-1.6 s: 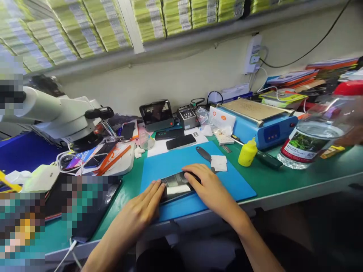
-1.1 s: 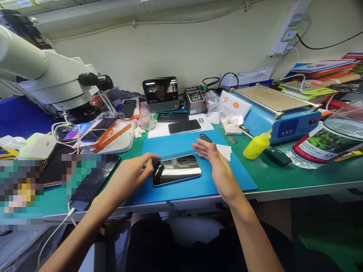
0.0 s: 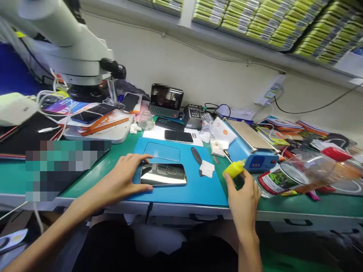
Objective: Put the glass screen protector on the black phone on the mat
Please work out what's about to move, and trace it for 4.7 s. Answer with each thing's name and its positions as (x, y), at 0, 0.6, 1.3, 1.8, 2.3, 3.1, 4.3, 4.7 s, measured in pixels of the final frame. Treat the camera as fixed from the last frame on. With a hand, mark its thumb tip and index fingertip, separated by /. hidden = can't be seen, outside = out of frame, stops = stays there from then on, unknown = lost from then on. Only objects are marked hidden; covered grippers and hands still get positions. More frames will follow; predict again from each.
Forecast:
clear glass screen protector: (163, 152) (163, 152) (163, 152) (163, 152) (163, 152) (163, 152) (162, 150) (156, 149)
yellow squeeze bottle: (234, 170) (193, 186) (175, 192) (198, 189) (189, 189) (196, 184) (229, 167) (229, 166)
left hand: (149, 182)/(152, 156) (150, 183)/(152, 156) (151, 183)/(152, 157) (151, 184)/(151, 157) (150, 184)/(151, 157) (149, 183)/(151, 157) (161, 154)/(167, 141) (153, 152)/(156, 140)
right hand: (227, 170)/(238, 166) (193, 194)/(197, 181) (182, 199)/(178, 186) (200, 197)/(201, 183) (191, 195)/(190, 183) (198, 189)/(201, 176) (224, 169)/(235, 161) (229, 175)/(248, 162)

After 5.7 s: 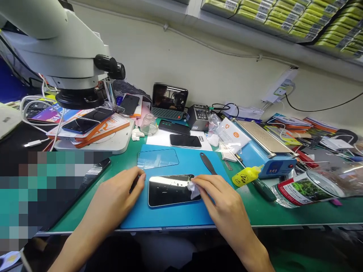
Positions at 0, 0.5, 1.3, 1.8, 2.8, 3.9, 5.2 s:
small white cleaning wipe: (193, 189) (188, 184) (184, 194) (177, 196) (156, 194) (186, 189) (188, 182)
left hand: (144, 176)/(141, 182) (144, 177)/(142, 182) (143, 176)/(140, 180) (144, 176)/(140, 181) (139, 171)/(137, 179) (139, 173)/(136, 180) (138, 175)/(134, 182)
right hand: (200, 184)/(193, 178) (189, 205)/(184, 183) (186, 218)/(181, 192) (177, 221)/(174, 194) (151, 218)/(154, 192) (175, 213)/(181, 189) (185, 202)/(185, 182)

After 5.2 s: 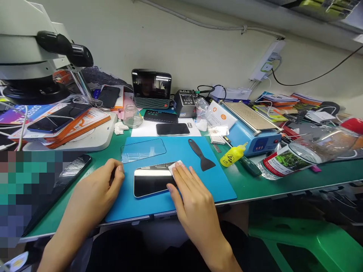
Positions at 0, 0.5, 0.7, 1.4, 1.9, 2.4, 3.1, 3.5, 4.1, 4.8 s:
small white cleaning wipe: (175, 168) (173, 167) (175, 178) (162, 164) (152, 165) (142, 166) (135, 183) (137, 172) (134, 179) (143, 189)
right hand: (172, 187)/(172, 168) (170, 183)/(169, 166) (175, 193)/(171, 174) (155, 187)/(158, 167) (143, 190)/(148, 168) (131, 194)/(139, 169) (126, 212)/(129, 184) (129, 194)/(134, 172) (121, 203)/(132, 177) (135, 215)/(138, 187)

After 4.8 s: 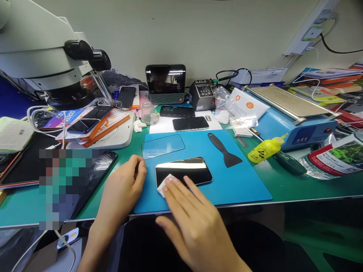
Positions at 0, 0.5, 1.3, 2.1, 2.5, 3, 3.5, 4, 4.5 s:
small white cleaning wipe: (165, 185) (170, 183) (184, 163) (200, 173) (162, 182) (181, 180) (190, 176) (158, 167) (198, 169)
right hand: (160, 210)/(160, 183) (163, 211)/(166, 182) (173, 190)/(181, 166) (200, 199)/(199, 173) (145, 220)/(159, 185) (167, 209)/(176, 182) (185, 196)/(186, 176) (152, 192)/(154, 169) (204, 187)/(195, 170)

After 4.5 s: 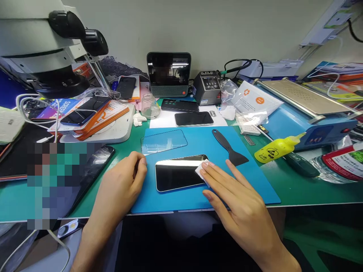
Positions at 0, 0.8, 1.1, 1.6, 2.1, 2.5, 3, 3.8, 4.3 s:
small white cleaning wipe: (202, 169) (205, 181) (203, 184) (203, 185) (205, 185) (201, 182) (182, 177) (161, 176) (155, 171)
right hand: (208, 189)/(200, 170) (211, 184)/(202, 179) (207, 189)/(197, 180) (205, 191)/(197, 174) (205, 197)/(198, 174) (202, 193)/(197, 169) (176, 195)/(180, 166) (150, 196)/(157, 164) (144, 195)/(151, 163)

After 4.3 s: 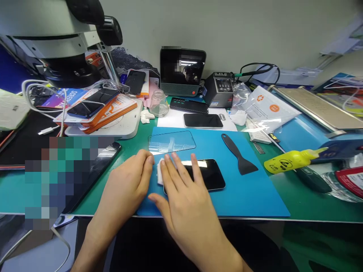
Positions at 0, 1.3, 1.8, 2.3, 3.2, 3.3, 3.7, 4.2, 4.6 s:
clear glass screen protector: (171, 142) hidden hidden (167, 148) (225, 204) (229, 212) (212, 206) (201, 179) (195, 175)
small white cleaning wipe: (162, 172) (215, 186) (240, 174) (242, 173) (245, 172) stops
right hand: (151, 198)/(159, 164) (241, 201)/(227, 184) (267, 186)/(262, 161) (268, 184)/(263, 164) (311, 264)/(272, 168) (273, 244)/(259, 168) (245, 239)/(240, 171) (222, 194)/(215, 158) (217, 186)/(211, 154)

